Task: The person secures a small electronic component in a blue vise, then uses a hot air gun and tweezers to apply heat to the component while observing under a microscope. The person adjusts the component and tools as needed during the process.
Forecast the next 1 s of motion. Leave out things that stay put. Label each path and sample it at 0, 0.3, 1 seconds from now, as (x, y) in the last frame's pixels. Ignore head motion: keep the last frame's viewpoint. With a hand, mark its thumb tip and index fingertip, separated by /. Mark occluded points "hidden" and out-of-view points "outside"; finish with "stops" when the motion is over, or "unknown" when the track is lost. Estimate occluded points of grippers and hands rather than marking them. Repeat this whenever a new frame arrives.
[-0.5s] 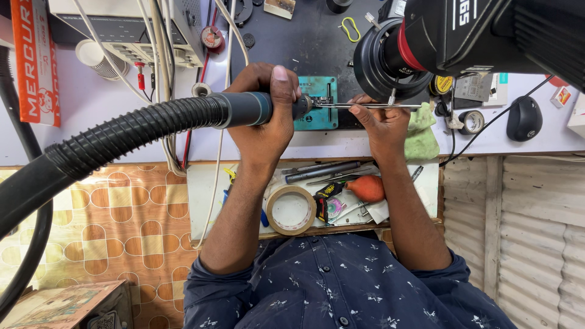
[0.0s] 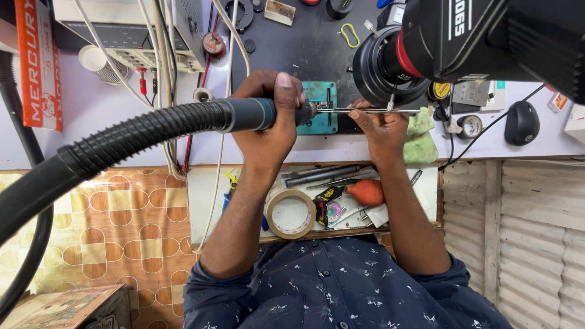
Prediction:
hot air gun with black hose: (259, 113) (259, 114) outside
left hand: (288, 77)/(290, 93) (288, 76)/(290, 95) outside

